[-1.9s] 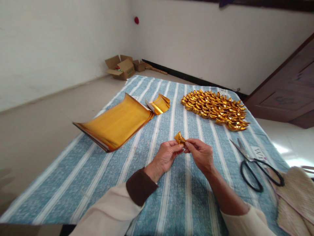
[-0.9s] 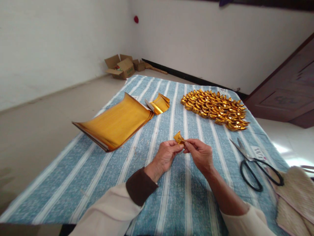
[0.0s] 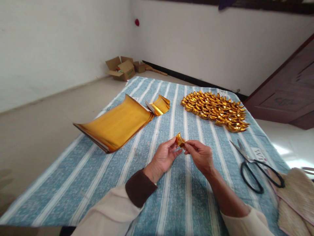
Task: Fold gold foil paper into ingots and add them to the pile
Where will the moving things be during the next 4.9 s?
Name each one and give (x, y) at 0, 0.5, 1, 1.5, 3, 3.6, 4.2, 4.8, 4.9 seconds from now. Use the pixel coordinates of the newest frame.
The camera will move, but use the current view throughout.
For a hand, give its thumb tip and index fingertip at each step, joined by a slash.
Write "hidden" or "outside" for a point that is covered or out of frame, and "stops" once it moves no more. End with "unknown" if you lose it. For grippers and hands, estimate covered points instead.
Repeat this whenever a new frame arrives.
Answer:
left hand: (177, 138)/(179, 138) (179, 139)/(180, 140) (179, 139)/(180, 141) (179, 138)/(181, 139) (180, 141)/(180, 140) (181, 141)/(180, 142) (183, 141)/(182, 143) stops

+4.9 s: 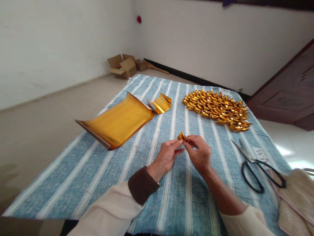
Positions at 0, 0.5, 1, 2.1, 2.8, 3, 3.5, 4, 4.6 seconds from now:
left hand: (185, 141)/(184, 143) (183, 141)/(181, 141) (181, 139)/(181, 138) (182, 139)/(180, 139) (182, 139)/(182, 142) (183, 139)/(182, 143) (183, 139)/(183, 144) (183, 138)/(183, 144) (179, 135)/(181, 137)
right hand: (185, 141)/(185, 141) (183, 143)/(184, 139) (180, 143)/(184, 139) (180, 143)/(181, 148) stops

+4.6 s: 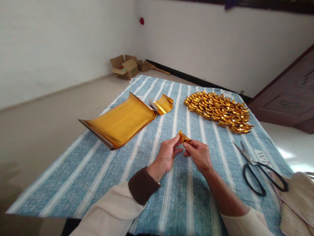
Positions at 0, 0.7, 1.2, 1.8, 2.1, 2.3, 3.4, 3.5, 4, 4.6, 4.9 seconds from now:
folded gold foil ingot: (183, 138) (185, 142) (187, 143) (186, 144) (186, 144) (186, 143) (185, 143) (185, 143) (185, 134) (182, 102) (182, 103)
left hand: (181, 136)/(183, 138) (180, 141)/(182, 140) (182, 141)/(184, 142) (182, 142)/(184, 145) (183, 140)/(185, 145) (183, 138)/(184, 145) (180, 137)/(182, 140) (179, 137)/(181, 140) (176, 134)/(178, 137) (176, 137)/(179, 139) (176, 138)/(179, 141)
right hand: (183, 143)/(183, 147) (188, 147)/(187, 147) (187, 146)/(187, 146) (187, 146)/(187, 146) (187, 146)/(187, 146) (187, 146)/(187, 146) (191, 145)/(188, 146) (191, 144)/(187, 147) (191, 137)/(188, 139) (186, 105)/(184, 108) (185, 105)/(184, 108)

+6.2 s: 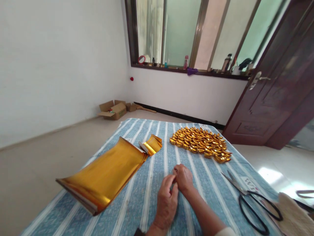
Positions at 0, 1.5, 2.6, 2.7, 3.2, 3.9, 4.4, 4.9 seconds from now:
left hand: (175, 183)/(177, 176) (183, 197)/(187, 197) (184, 194)/(180, 179) (185, 195)/(179, 178) (185, 195)/(179, 178) (185, 195)/(183, 187) (186, 195)/(182, 184) (186, 195)/(182, 180)

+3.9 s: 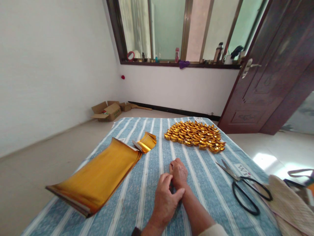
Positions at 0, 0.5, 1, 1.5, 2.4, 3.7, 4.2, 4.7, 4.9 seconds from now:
left hand: (180, 189)/(177, 181) (180, 189)/(176, 179) (180, 188)/(176, 175) (180, 188)/(176, 175) (178, 188)/(175, 183) (183, 192)/(178, 180) (182, 193)/(179, 176) (182, 192)/(178, 176) (181, 193)/(178, 185)

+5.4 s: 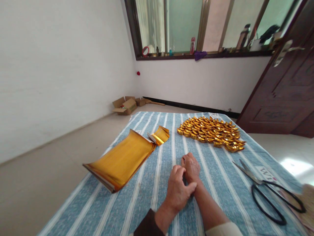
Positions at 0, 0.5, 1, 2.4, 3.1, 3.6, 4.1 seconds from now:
small gold foil sheet: (160, 135) (160, 135) (160, 135) (166, 147) (168, 158) (168, 159) (171, 162)
left hand: (192, 184)/(189, 177) (192, 185)/(190, 177) (191, 179)/(190, 175) (171, 160)/(172, 157) (172, 172)/(175, 165) (171, 172)/(175, 165) (157, 163)/(159, 163)
right hand: (184, 159)/(182, 163) (184, 159)/(182, 163) (184, 158)/(182, 162) (185, 157)/(182, 159) (185, 161)/(177, 154) (180, 161)/(174, 161) (181, 160)/(178, 162)

